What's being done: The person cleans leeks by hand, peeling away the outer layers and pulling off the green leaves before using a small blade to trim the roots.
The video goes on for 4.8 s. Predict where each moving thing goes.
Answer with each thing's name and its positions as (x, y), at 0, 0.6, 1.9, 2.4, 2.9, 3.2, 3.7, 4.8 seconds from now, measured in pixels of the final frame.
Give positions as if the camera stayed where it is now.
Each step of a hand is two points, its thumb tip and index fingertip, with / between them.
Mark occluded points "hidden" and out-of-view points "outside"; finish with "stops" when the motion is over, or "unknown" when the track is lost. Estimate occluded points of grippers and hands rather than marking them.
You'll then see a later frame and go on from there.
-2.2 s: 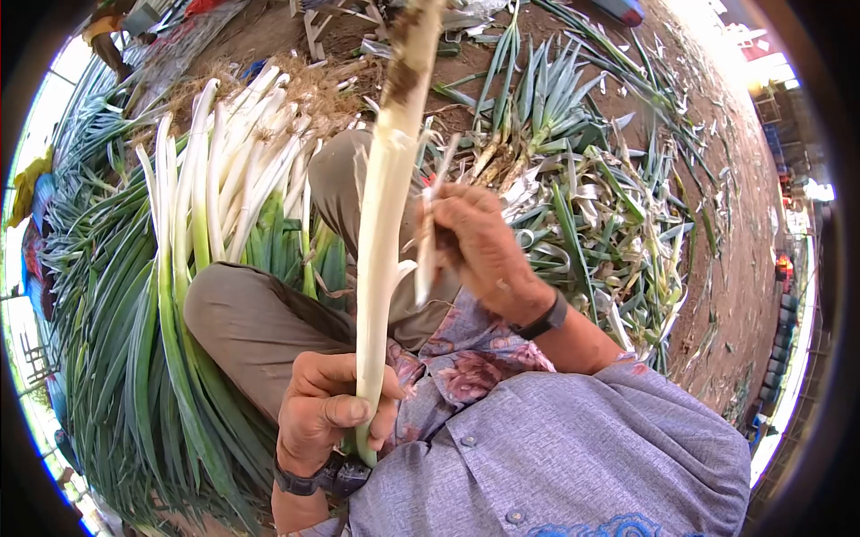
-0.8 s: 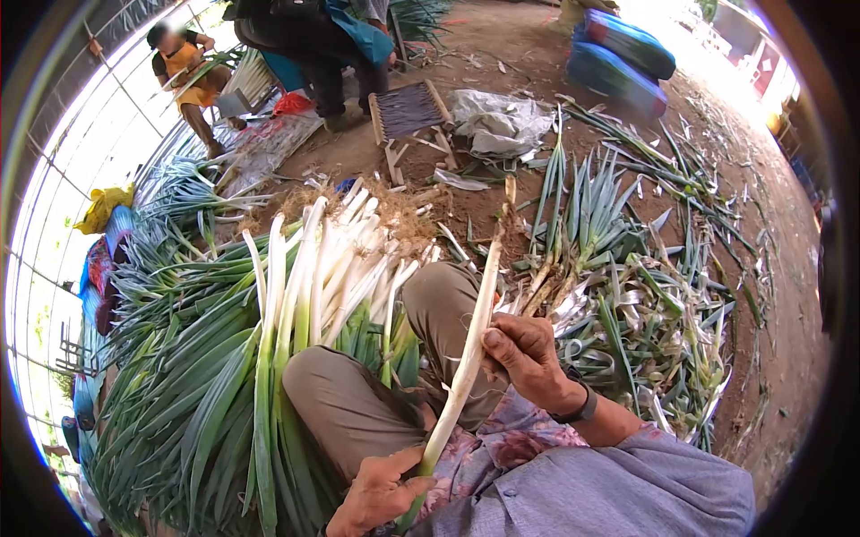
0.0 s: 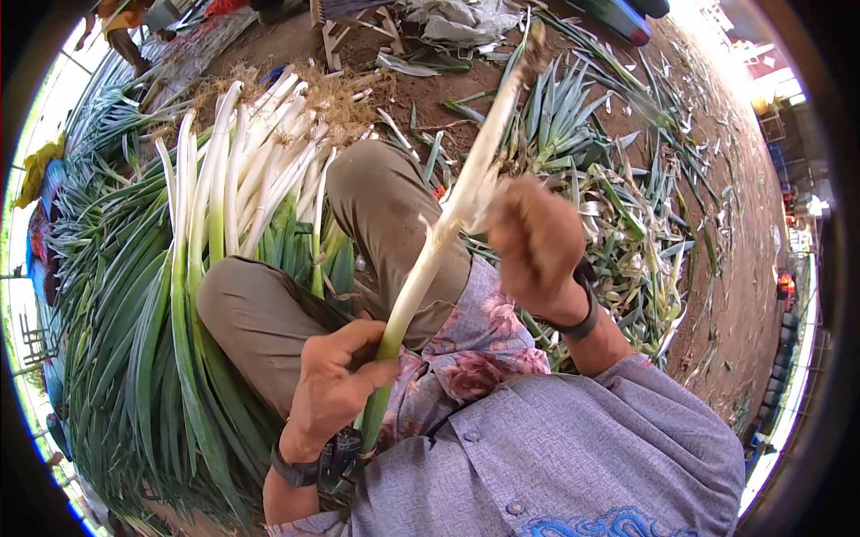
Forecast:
long leek with white stalk: (433, 255) (396, 230) (365, 228) (409, 213) (407, 217) (386, 232) (436, 227) (401, 311)
left hand: (391, 364)/(393, 340) (382, 338)/(368, 311) (356, 325)/(338, 308) (383, 357)/(368, 337) (388, 328)/(383, 311) (376, 325)/(364, 308) (394, 352)/(383, 330) (364, 416)/(346, 410)
right hand: (491, 215)/(491, 212) (542, 205)/(570, 205) (519, 189)/(531, 201) (398, 254)/(414, 267) (422, 360)/(438, 346) (578, 297)/(561, 298) (473, 188)/(443, 202) (610, 63)/(607, 73)

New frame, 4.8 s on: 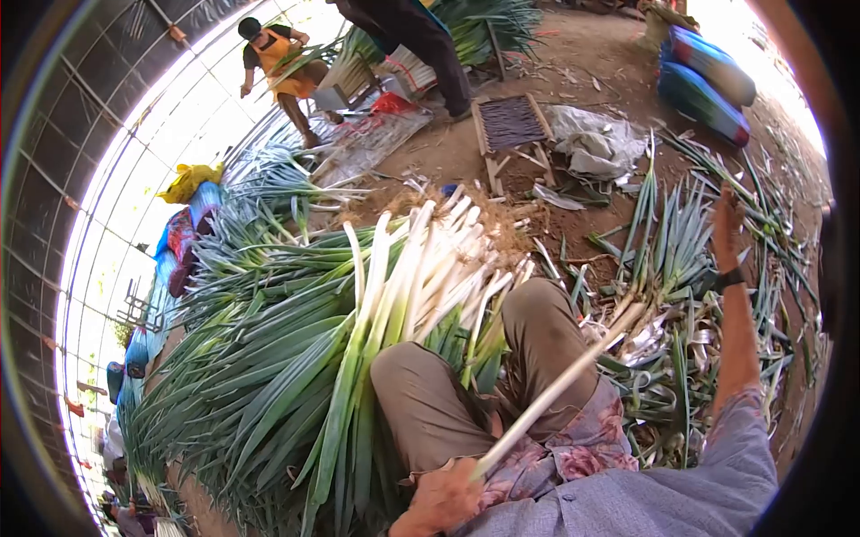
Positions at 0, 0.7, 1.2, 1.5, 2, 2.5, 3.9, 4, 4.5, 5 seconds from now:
long leek with white stalk: (540, 405) (464, 370) (467, 356) (451, 341) (464, 339) (467, 338) (496, 339) (500, 345) (473, 358) (481, 364)
left hand: (489, 476)/(477, 469) (442, 457)/(427, 453) (457, 429)/(447, 423) (444, 388)/(446, 383) (449, 383)/(449, 372) (452, 384)/(454, 375) (475, 390)/(472, 384) (474, 396)/(473, 393) (456, 401)/(458, 390) (466, 407)/(465, 393)
right hand: (709, 198)/(707, 208) (509, 279)/(506, 304) (473, 349)/(479, 363) (464, 372)/(473, 382) (455, 390)/(466, 400) (466, 408)/(470, 404) (479, 392)/(484, 402) (483, 402)/(488, 411) (509, 405)/(492, 398) (659, 328)/(666, 316)

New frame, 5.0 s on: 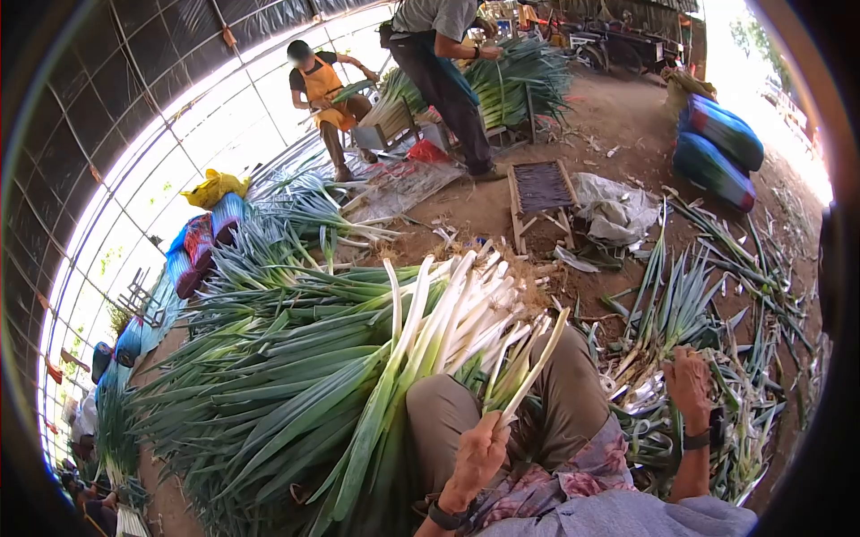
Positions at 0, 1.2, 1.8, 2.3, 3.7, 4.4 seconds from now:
long leek with white stalk: (521, 392) (531, 395) (531, 405) (486, 437) (494, 418) (458, 378)
left hand: (506, 429)/(505, 418) (512, 432)/(506, 427) (509, 438)/(508, 441) (483, 453)/(488, 453) (416, 474)/(393, 476) (344, 398)/(342, 383)
right hand: (666, 368)/(672, 357) (588, 343)/(558, 360) (557, 367)/(555, 378) (674, 314)/(665, 307) (558, 354)/(536, 366) (605, 306)/(588, 308)

